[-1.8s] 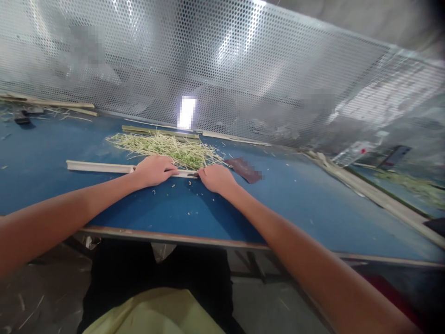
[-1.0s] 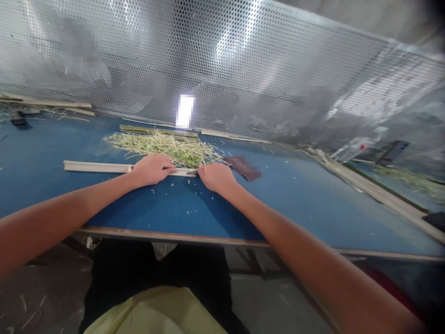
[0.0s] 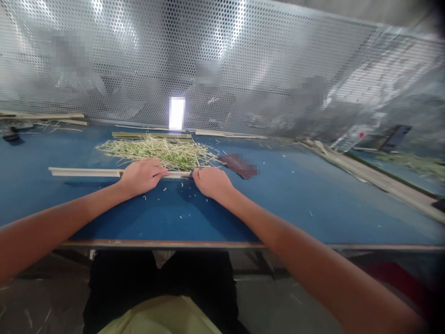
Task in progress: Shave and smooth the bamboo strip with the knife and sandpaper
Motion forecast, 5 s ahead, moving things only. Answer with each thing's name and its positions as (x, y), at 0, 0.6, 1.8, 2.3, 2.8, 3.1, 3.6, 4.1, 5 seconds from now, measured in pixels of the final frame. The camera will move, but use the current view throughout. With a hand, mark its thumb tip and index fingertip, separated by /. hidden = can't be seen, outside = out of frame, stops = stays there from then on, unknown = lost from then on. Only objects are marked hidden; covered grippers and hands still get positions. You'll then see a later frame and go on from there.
long pale split bamboo strip: (120, 173) (119, 177) (117, 182) (118, 182) (124, 183) (133, 186) (142, 184) (153, 185) (159, 168)
slim knife with dark red handle: (191, 174) (198, 174) (193, 176) (199, 168) (197, 179) (203, 181) (206, 187) (226, 194) (233, 216)
left hand: (166, 169)/(164, 172) (167, 173)/(166, 174) (167, 176)/(166, 180) (168, 176)/(167, 179) (157, 181)/(153, 182) (130, 189)/(129, 188) (140, 184)/(135, 184) (146, 181)/(143, 184) (154, 165)/(145, 169)
right hand: (194, 171)/(200, 183) (190, 176)/(195, 171) (196, 176)/(192, 177) (193, 171)/(193, 166) (189, 181)/(191, 182) (199, 185)/(198, 186) (205, 190)/(204, 191) (224, 192)/(225, 195) unknown

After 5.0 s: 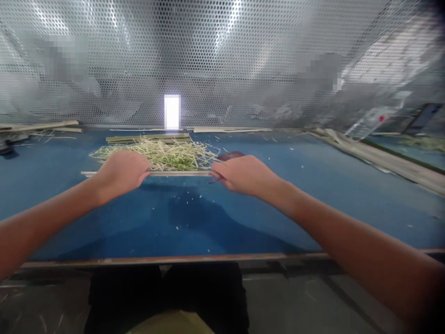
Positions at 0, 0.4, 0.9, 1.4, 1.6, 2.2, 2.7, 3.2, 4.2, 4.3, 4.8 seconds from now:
long pale split bamboo strip: (153, 173) (156, 211) (155, 182) (129, 192) (130, 177) (113, 201) (116, 205) (130, 176) (130, 232) (122, 247) (131, 178)
slim knife with dark red handle: (236, 224) (240, 236) (221, 186) (194, 197) (188, 180) (188, 211) (200, 218) (186, 176) (235, 256) (231, 270) (193, 177)
left hand: (148, 172)/(139, 176) (144, 211)/(142, 218) (148, 181)/(143, 187) (121, 189)/(115, 194) (125, 172)/(119, 177) (103, 198)/(102, 204) (107, 200)/(104, 205) (121, 173)/(122, 176) (113, 229)/(114, 236) (104, 244)/(106, 253) (127, 175)/(124, 178)

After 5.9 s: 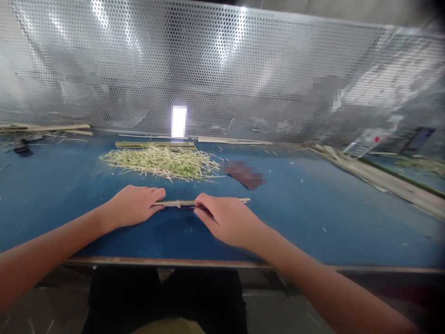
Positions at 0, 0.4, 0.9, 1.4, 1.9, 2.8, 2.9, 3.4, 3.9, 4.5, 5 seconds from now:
long pale split bamboo strip: (177, 203) (173, 202) (171, 203) (170, 203) (170, 203) (170, 205) (171, 205) (169, 204) (169, 204) (167, 199) (167, 201)
slim knife with dark red handle: (198, 206) (191, 206) (190, 205) (189, 205) (189, 205) (190, 205) (190, 205) (188, 205) (188, 206) (187, 201) (185, 202)
left hand: (164, 206)/(157, 204) (164, 202)/(152, 208) (163, 202)/(151, 208) (163, 202)/(150, 208) (165, 201)/(149, 208) (165, 202)/(152, 208) (166, 204)/(152, 209) (161, 205)/(150, 209) (159, 202)/(148, 207) stops
right hand: (198, 210)/(199, 211) (194, 208)/(194, 208) (193, 204)/(196, 210) (190, 205)/(197, 212) (190, 204)/(197, 214) (192, 203)/(196, 210) (191, 203)/(196, 211) (190, 208)/(197, 213) (189, 211)/(198, 214) (191, 203)/(195, 207) (186, 205)/(195, 208)

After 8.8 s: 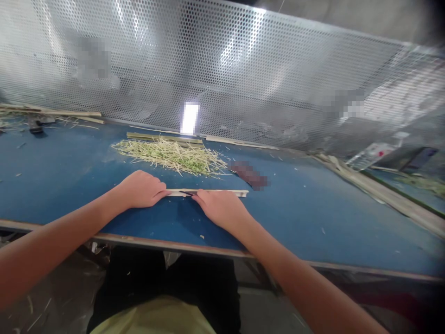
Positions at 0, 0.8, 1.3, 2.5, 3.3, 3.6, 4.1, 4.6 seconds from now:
slim knife with dark red handle: (192, 195) (194, 195) (195, 196) (206, 200) stops
right hand: (194, 197)/(201, 201) (195, 198)/(202, 204) (198, 198)/(203, 202) (221, 253)/(204, 244) (205, 176)/(203, 178) (145, 300)/(148, 299) (137, 266)/(136, 275) (130, 292)/(136, 291)

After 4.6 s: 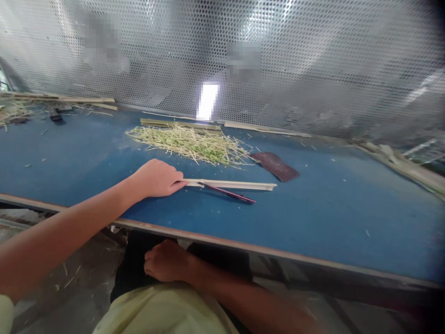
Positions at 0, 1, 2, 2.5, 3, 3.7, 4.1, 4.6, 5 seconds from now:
slim knife with dark red handle: (227, 193) (227, 193) (223, 184) (217, 185) (216, 184) (213, 181) (211, 180) (212, 181) (215, 184)
right hand: (148, 272)/(153, 272) (185, 214)/(183, 218) (216, 187)/(219, 178) (222, 187)/(219, 188) (217, 188)/(223, 194) (218, 183)/(218, 185) (215, 183)/(216, 185) (215, 183)/(212, 185) (218, 184)/(220, 192)

